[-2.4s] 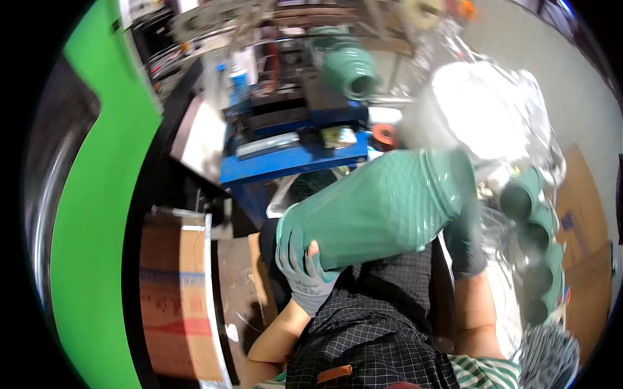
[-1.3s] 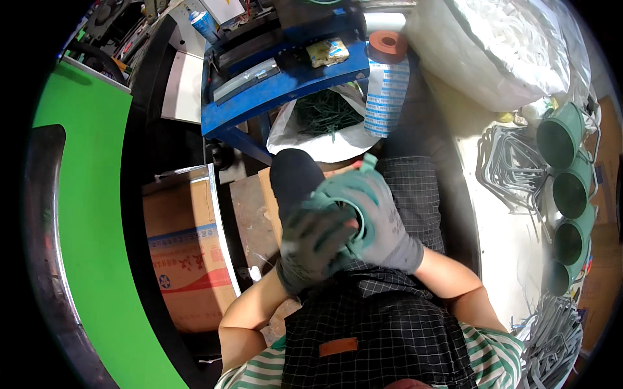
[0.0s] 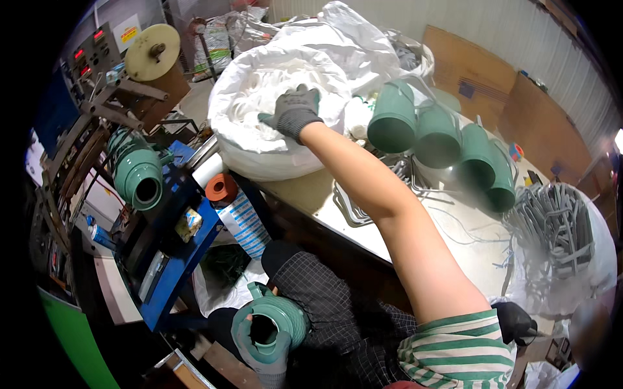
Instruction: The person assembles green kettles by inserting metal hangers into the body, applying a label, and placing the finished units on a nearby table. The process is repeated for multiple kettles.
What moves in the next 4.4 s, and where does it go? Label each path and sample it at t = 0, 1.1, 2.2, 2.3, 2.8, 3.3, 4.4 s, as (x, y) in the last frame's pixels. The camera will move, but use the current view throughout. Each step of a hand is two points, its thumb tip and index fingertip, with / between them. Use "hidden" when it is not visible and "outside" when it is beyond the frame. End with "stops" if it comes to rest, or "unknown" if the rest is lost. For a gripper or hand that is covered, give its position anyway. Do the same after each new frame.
green kettle body: (274, 324) (251, 316) (267, 318) (267, 318) (301, 303) (306, 320) (268, 311)
left hand: (286, 333)/(249, 314) (275, 343)/(264, 335) (259, 330)/(253, 324) (261, 331)/(254, 324) (327, 329)/(307, 314) (245, 241)/(228, 232) (210, 320)/(214, 318)
right hand: (271, 121)/(283, 110) (272, 350)/(250, 339) (291, 339)/(278, 331) (293, 340)/(280, 331) (358, 299)/(341, 251) (384, 311)/(350, 270) (351, 336)/(339, 285)

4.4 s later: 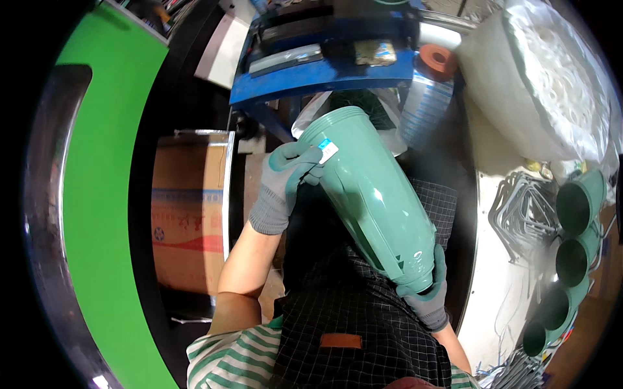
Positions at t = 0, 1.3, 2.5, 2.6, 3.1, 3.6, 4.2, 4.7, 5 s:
green kettle body: (372, 199) (458, 164) outside stops
green kettle body: hidden (323, 92) (356, 222) (357, 222) (370, 229) (376, 228) (392, 254) (410, 246) (408, 256)
gray U-shaped hanger: hidden hidden hidden hidden hidden (565, 226) (397, 137) (376, 105) (384, 120)
left hand: (313, 151)/(317, 152) (333, 180)/(312, 176) (332, 247)/(321, 243) (331, 249)/(320, 244) (346, 261)/(339, 255) (335, 254)/(336, 232) (306, 170)/(303, 138) (337, 161)/(348, 157) (372, 176)/(373, 184)
right hand: (396, 292)/(436, 245) (481, 260)/(501, 213) (430, 133)/(434, 130) (468, 179)/(476, 183) (504, 212)/(508, 219) (557, 239)/(554, 236) (361, 260)/(391, 182) (420, 280)/(476, 209) (397, 292)/(448, 226)

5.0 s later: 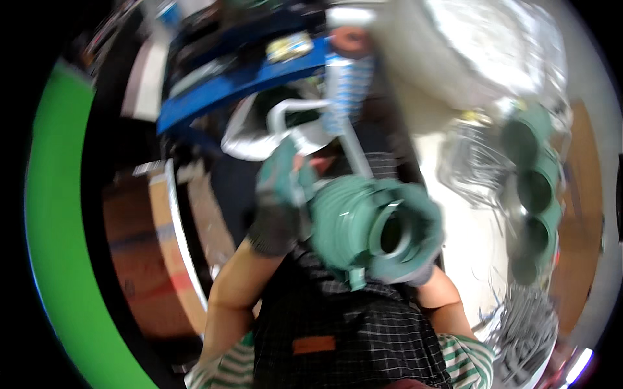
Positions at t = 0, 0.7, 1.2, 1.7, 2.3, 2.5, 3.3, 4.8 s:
green kettle body: (362, 224) (313, 252) (323, 251) (293, 231) (562, 81) (538, 84) (531, 99) (531, 99)
gray U-shaped hanger: (307, 105) (273, 132) (241, 148) (318, 156) hidden hidden (543, 74) (543, 74)
bundle of gray hangers: (538, 314) (538, 314) (538, 314) (538, 314) (538, 314) (538, 314) (538, 314) (522, 313)
left hand: (309, 160)/(312, 169) (244, 211)/(246, 189) (328, 312)/(310, 276) (246, 299)/(256, 259) (220, 183)/(254, 147) (252, 192)/(258, 155) (300, 163)/(300, 162) (283, 189)/(274, 183)
right hand: (367, 264)/(396, 186) (334, 196)/(328, 178) (343, 204)/(336, 180) (352, 170)/(367, 151) (577, 122)/(571, 90) (569, 107)/(558, 82) (544, 202)/(553, 204) (501, 317)/(518, 309)

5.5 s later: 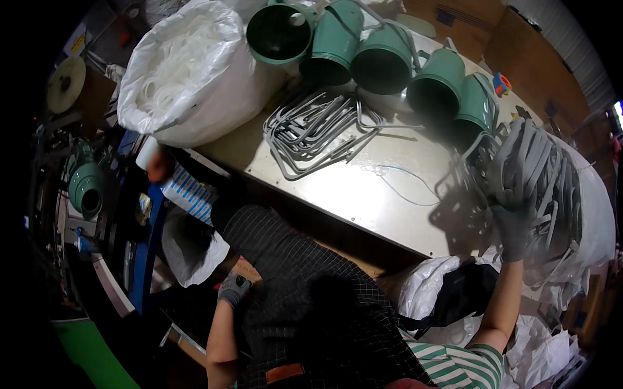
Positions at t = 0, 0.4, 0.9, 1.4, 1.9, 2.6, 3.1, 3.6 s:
bundle of gray hangers: (514, 170) (482, 145) (347, 81) (334, 90) (335, 105) stops
few loose gray hangers: hidden hidden hidden hidden (403, 172) (398, 155) (444, 128) (320, 51)
left hand: (248, 279)/(242, 278) (254, 278)/(248, 278) (261, 277)/(255, 279) (264, 277)/(258, 277) (262, 276)/(255, 276) (261, 274)/(255, 277) (263, 273)/(257, 276) (265, 270)/(260, 274)
right hand: (493, 196)/(515, 179) (458, 187)/(483, 161) (324, 134)/(321, 104) (303, 143)/(290, 120) (292, 176)/(287, 140) (410, 172)/(416, 151) (444, 158)/(449, 149) (357, 47)/(368, 42)

